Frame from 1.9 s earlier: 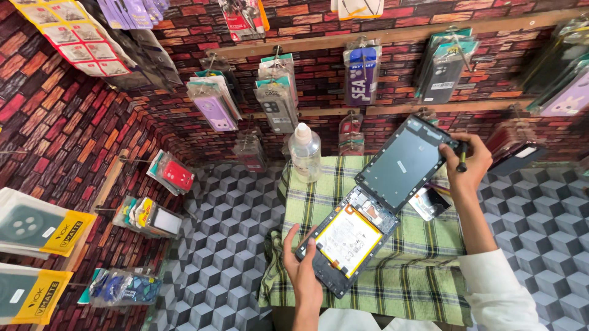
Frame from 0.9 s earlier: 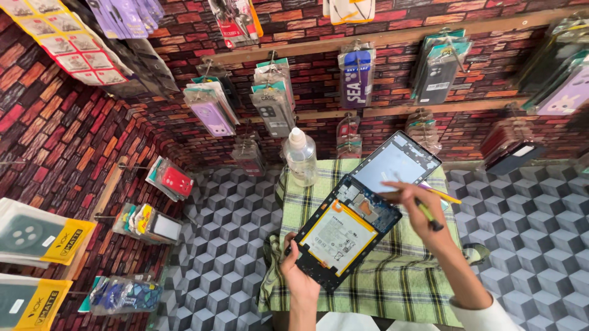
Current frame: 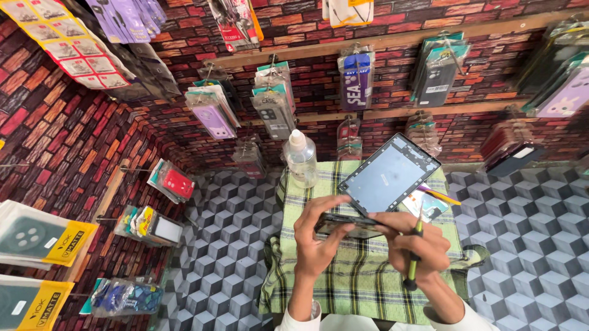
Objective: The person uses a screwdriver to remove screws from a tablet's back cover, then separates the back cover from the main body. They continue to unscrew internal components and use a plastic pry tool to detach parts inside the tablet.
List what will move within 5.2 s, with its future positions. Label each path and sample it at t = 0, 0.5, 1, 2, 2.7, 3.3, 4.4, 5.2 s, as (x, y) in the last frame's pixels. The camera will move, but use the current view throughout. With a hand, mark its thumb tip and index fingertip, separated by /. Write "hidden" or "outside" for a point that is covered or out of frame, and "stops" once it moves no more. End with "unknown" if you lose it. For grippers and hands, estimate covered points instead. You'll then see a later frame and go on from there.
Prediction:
opened tablet body with exposed battery: (352, 226) (362, 223) (355, 228) (353, 223) (352, 219) (356, 217) (354, 218) (355, 210)
green and black screwdriver: (415, 248) (439, 266) (402, 290) (390, 275) (391, 254) (384, 281) (388, 259) (376, 268)
left hand: (353, 223)/(341, 201) (357, 230)/(348, 224) (349, 237)/(339, 234) (350, 230)/(340, 224) (342, 225)/(335, 221) (347, 223)/(338, 219) (350, 222)/(343, 219) (344, 218)/(336, 211)
right hand: (383, 221)/(400, 238) (399, 253)/(416, 247) (383, 271)/(392, 255) (365, 246)/(362, 244) (359, 236)/(357, 241) (361, 242)/(358, 244) (357, 238)/(363, 236) (355, 236)/(354, 237)

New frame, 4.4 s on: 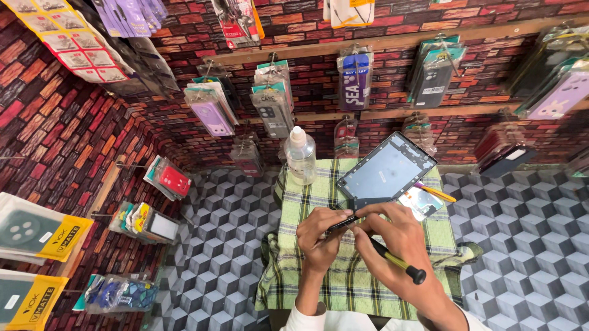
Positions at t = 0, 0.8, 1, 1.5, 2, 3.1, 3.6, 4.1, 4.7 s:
opened tablet body with exposed battery: (354, 215) (355, 207) (357, 208) (354, 215) (355, 215) (346, 204) (347, 206) (346, 210) (353, 209)
green and black screwdriver: (388, 255) (376, 264) (377, 262) (384, 265) (390, 251) (375, 250) (385, 241) (384, 248) (407, 255)
left hand: (350, 219)/(344, 215) (345, 215)/(337, 208) (345, 217)/(338, 209) (350, 220)/(342, 214) (347, 222)/(341, 216) (338, 212)/(335, 203) (345, 211)/(341, 201) (344, 214)/(339, 206) (346, 216)/(341, 208)
right hand: (358, 234)/(363, 232) (356, 232)/(355, 233) (358, 235)/(356, 236) (359, 239)/(353, 240) (358, 232)/(355, 234) (345, 230)/(352, 225) (356, 224)/(364, 225) (352, 225)/(365, 232) (382, 222)/(390, 226)

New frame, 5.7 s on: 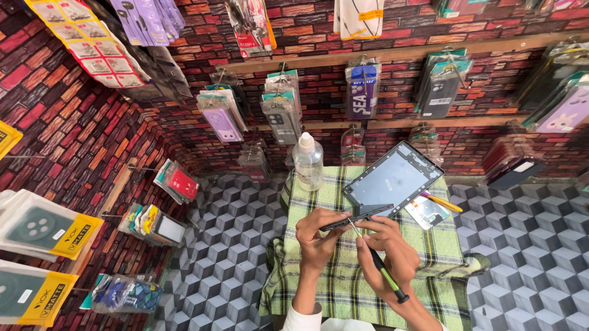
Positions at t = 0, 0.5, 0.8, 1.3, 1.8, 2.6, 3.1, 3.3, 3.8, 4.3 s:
green and black screwdriver: (380, 264) (381, 264) (381, 263) (386, 262) (407, 260) (399, 259) (399, 259) (399, 259) (373, 265) (379, 263)
right hand: (360, 234)/(368, 245) (360, 236)/(367, 246) (361, 235)/(368, 245) (366, 233)/(372, 244) (386, 224)/(391, 233) (379, 228)/(388, 238) (376, 229)/(387, 237) (377, 228)/(386, 238) (353, 238)/(359, 243) (361, 231)/(367, 236)

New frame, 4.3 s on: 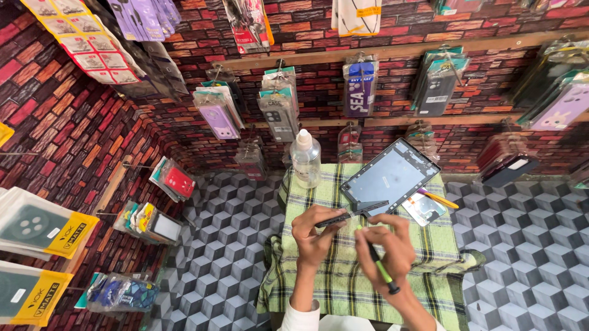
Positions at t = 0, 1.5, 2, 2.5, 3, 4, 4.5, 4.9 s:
opened tablet body with exposed battery: (352, 214) (336, 216) (342, 217) (343, 216) (354, 220) (352, 220) (353, 219) (358, 219)
green and black screwdriver: (376, 260) (446, 199) (451, 205) (481, 237) (536, 254) (490, 252) (479, 256) (435, 266)
yellow and purple toothbrush: (436, 198) (432, 197) (436, 199) (434, 220) (442, 223) (407, 215) (405, 209) (361, 235)
left hand: (344, 221)/(340, 214) (323, 214)/(321, 212) (331, 215)/(326, 211) (333, 216)/(329, 210) (346, 223)/(340, 216) stops
right hand: (359, 229)/(365, 234) (428, 199)/(431, 190) (436, 201)/(434, 193) (465, 235)/(455, 223) (500, 244)/(492, 234) (458, 240)/(449, 231) (451, 237)/(445, 230) (414, 249)/(405, 243)

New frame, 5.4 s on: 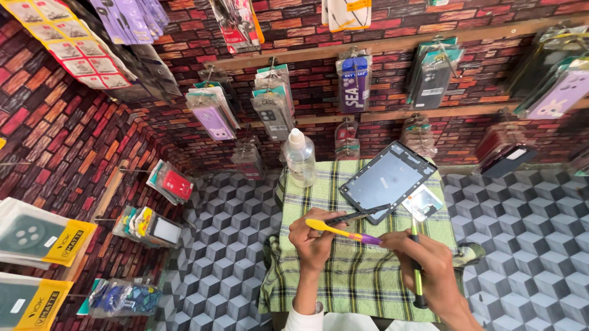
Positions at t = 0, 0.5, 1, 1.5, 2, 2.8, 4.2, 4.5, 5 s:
opened tablet body with exposed battery: (352, 217) (346, 214) (341, 206) (342, 203) (338, 210) (331, 237) (326, 241) (334, 232) (344, 226)
black tablet back cover: (388, 181) (388, 181) (388, 181) (388, 181) (388, 181) (388, 181) (395, 186) (414, 188) (420, 181)
green and black screwdriver: (417, 267) (486, 226) (458, 213) (438, 211) (436, 214) (444, 188) (446, 192) (473, 210) (476, 218)
yellow and purple toothbrush: (348, 234) (430, 186) (448, 181) (424, 184) (423, 187) (426, 200) hidden hidden hidden
left hand: (341, 221)/(337, 213) (339, 215)/(333, 209) (319, 201)/(323, 202) (320, 192)/(322, 196) (328, 187)/(321, 195) (343, 198)/(324, 210) (348, 205)/(338, 207) (372, 197)/(359, 195) (391, 201)/(382, 190)
right hand: (401, 262)/(391, 247) (471, 220)/(461, 204) (457, 211)/(461, 188) (429, 214)/(429, 194) (426, 211)/(430, 200) (424, 180)/(437, 164) (449, 185)/(443, 170) (471, 201)/(471, 183) (457, 208)/(467, 191)

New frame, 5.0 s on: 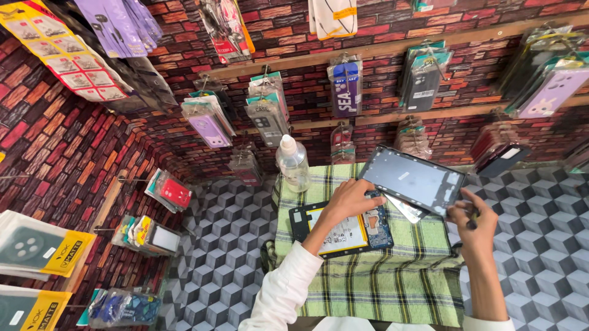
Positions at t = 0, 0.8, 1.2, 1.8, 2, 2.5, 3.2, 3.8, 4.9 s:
black tablet back cover: (412, 181) (406, 189) (407, 190) stops
green and black screwdriver: (470, 216) (440, 242) (432, 244) (430, 244) (429, 252) (453, 239) (401, 199) (400, 189) (413, 187)
left hand: (385, 202)/(377, 192) (385, 208)/(374, 186) (352, 263)/(354, 201) (343, 259)/(355, 200) (346, 254)/(351, 200) (347, 250)/(345, 211) outside outside (364, 249)/(359, 224)
right hand: (452, 207)/(460, 189) (416, 234)/(427, 229) (409, 238)/(417, 234) (406, 238)/(415, 236) (405, 242)/(414, 240) (443, 209)/(428, 214) (389, 203)/(391, 197) (393, 194)/(391, 188) (406, 189)/(405, 183)

